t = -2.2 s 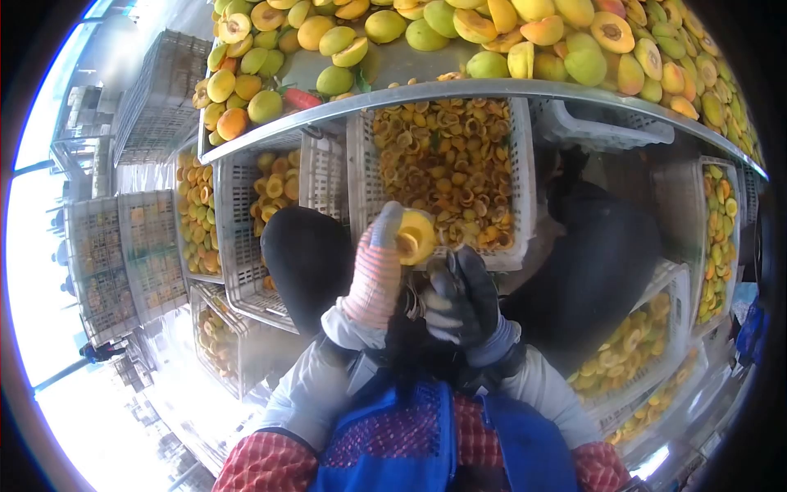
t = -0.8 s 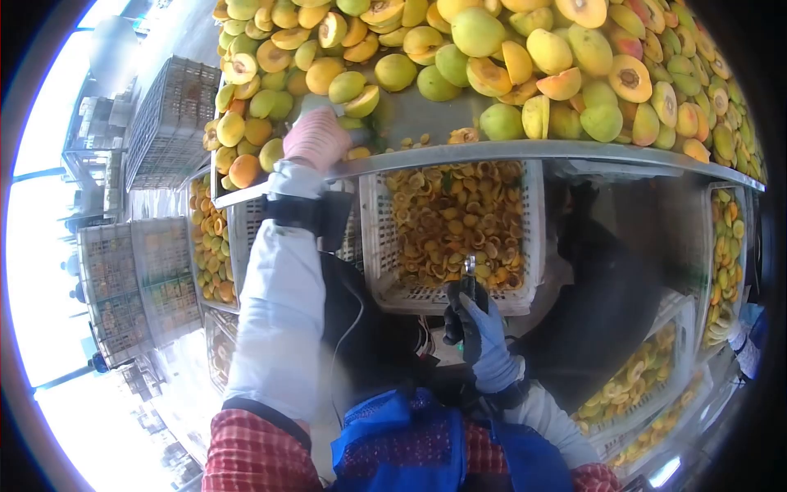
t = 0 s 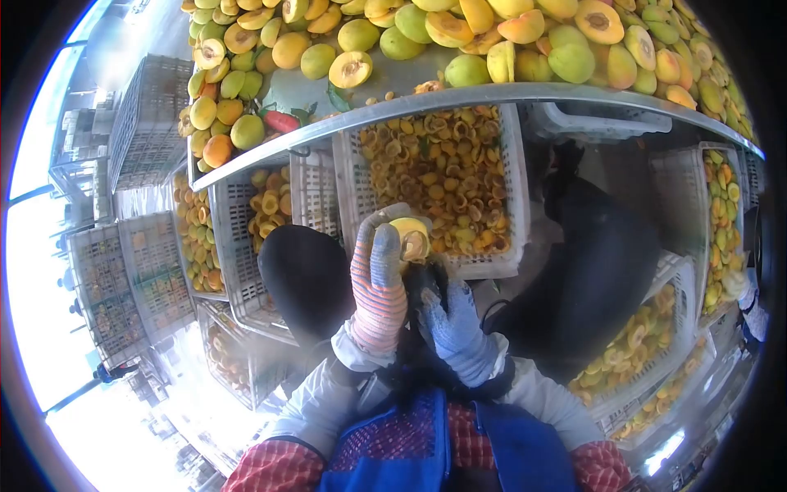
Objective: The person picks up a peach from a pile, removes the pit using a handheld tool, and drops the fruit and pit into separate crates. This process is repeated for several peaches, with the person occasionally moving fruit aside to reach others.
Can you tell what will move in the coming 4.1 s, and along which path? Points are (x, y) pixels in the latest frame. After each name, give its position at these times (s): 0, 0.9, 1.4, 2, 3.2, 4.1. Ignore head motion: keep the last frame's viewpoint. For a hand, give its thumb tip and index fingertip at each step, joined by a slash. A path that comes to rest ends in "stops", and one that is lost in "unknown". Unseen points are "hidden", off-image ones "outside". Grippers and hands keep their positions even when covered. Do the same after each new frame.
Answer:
metal pitting tool with black handle: (418, 268) (417, 303) (423, 295) (428, 250) (406, 291) (439, 270)
green peach half: (409, 240) (409, 268) (353, 278) hidden hidden hidden
yellow-green peach half: (350, 69) (350, 69) (350, 69) (356, 57) (398, 267) (377, 266)
peach pit: (414, 245) (413, 259) (413, 267) (422, 235) hidden hidden
peach pit: hidden hidden hidden hidden (396, 272) (433, 247)
left hand: (387, 228)/(401, 212) (424, 257)/(430, 248) (320, 256)/(347, 249) (368, 67)/(333, 54) (370, 246)/(393, 237) (347, 243)/(372, 239)
right hand: (415, 294)/(427, 257) (430, 294)/(408, 331) (435, 279)/(422, 321) (437, 252)/(413, 281) (396, 315)/(401, 285) (448, 264)/(429, 299)

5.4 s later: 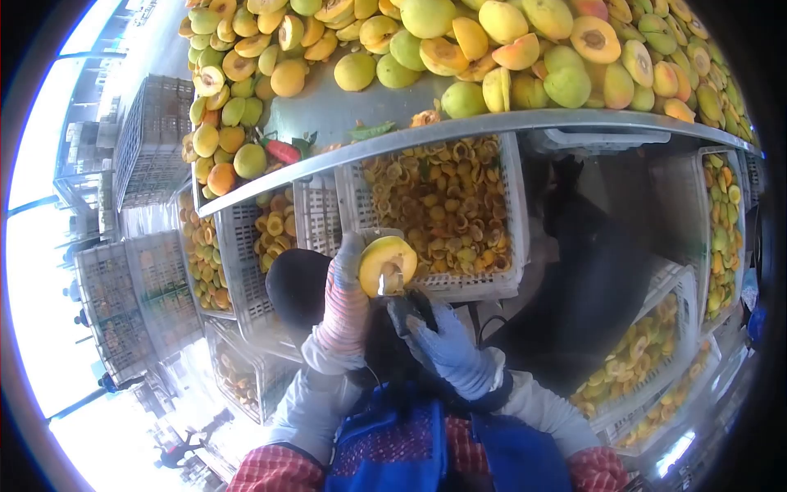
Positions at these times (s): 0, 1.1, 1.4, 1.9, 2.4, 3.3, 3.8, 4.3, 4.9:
metal pitting tool with black handle: (395, 296) (417, 319) (412, 322) (407, 326) (399, 337) (421, 324) (424, 284) (442, 272) (412, 315)
yellow-green peach half: (387, 264) (406, 291) (409, 294) (404, 299) (399, 313) (301, 309) hidden hidden hidden
orange peach half: (289, 77) (289, 77) (289, 77) (289, 77) (289, 77) (289, 77) (291, 72) (345, 166) (398, 283)
peach pit: (390, 269) hidden hidden hidden hidden (416, 304) hidden hidden hidden
left hand: (344, 234)/(387, 233) (412, 278)/(415, 277) (411, 280)/(414, 281) (405, 286)/(404, 282) (387, 296)/(403, 292) (273, 300)/(292, 283) (301, 81)/(266, 65) (343, 172)/(336, 143) (375, 278)/(389, 261)
right hand: (401, 321)/(395, 289) (422, 341)/(407, 333) (418, 342)/(406, 348) (419, 343)/(402, 357) (408, 350)/(396, 351) (436, 311)/(424, 354) (435, 285)/(416, 321) (447, 283)/(421, 304) (409, 340)/(412, 300)

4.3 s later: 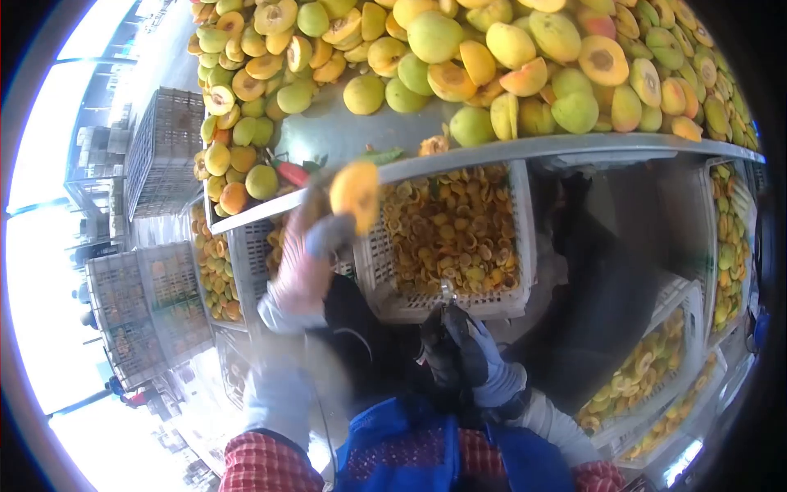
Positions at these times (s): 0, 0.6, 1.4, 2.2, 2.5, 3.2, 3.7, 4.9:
metal pitting tool with black handle: (449, 299) (419, 339) (436, 356) (440, 301) (440, 297) (417, 353) (421, 351) (439, 335)
orange peach half: (355, 194) (405, 316) (424, 322) hidden hidden hidden hidden hidden
yellow-green peach half: (295, 96) (295, 96) (295, 96) (324, 138) (388, 300) (411, 354) (416, 346) (354, 330)
peach pit: hidden (412, 329) (427, 338) (438, 284) hidden hidden hidden hidden
left hand: (353, 207)/(346, 173) (384, 308)/(397, 289) (397, 299)/(426, 308) (342, 148)/(329, 126) (389, 278)/(401, 265) (408, 311)/(427, 318) (416, 311)/(431, 313) (340, 305)/(347, 297)
right hand: (454, 309)/(428, 329) (416, 363)/(420, 325) (449, 337)/(440, 384) (452, 301)/(425, 336) (437, 323)/(424, 312) (417, 373)/(414, 351) (426, 364)/(416, 372) (451, 328)/(436, 362)

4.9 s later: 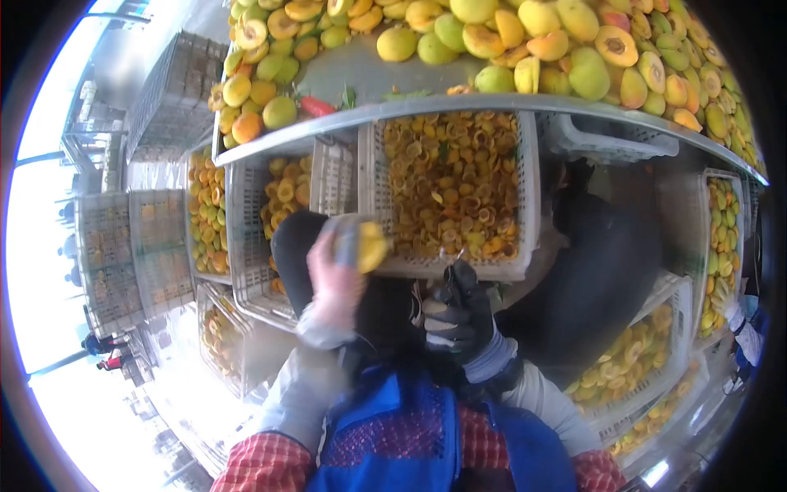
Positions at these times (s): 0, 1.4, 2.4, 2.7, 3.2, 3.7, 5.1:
metal pitting tool with black handle: (451, 267) (433, 264) (439, 275) (441, 283) (438, 288) (457, 272) (463, 230)
large yellow peach half: (397, 44) (429, 238) (437, 248) (439, 255) (442, 259) (348, 250) hidden
peach pit: hidden (434, 242) hidden hidden (435, 267) (451, 253) (462, 216)
left hand: (351, 224)/(357, 222) (427, 213)/(433, 218) (432, 225)/(443, 229) (445, 232)/(448, 242) (434, 229)/(449, 248) (313, 228)/(339, 226) (390, 69)/(367, 45)
right hand: (462, 265)/(448, 293) (433, 284)/(428, 263) (438, 296)/(427, 278) (443, 296)/(428, 296) (449, 274)/(444, 316) (469, 262)/(457, 304) (471, 240)/(444, 266)

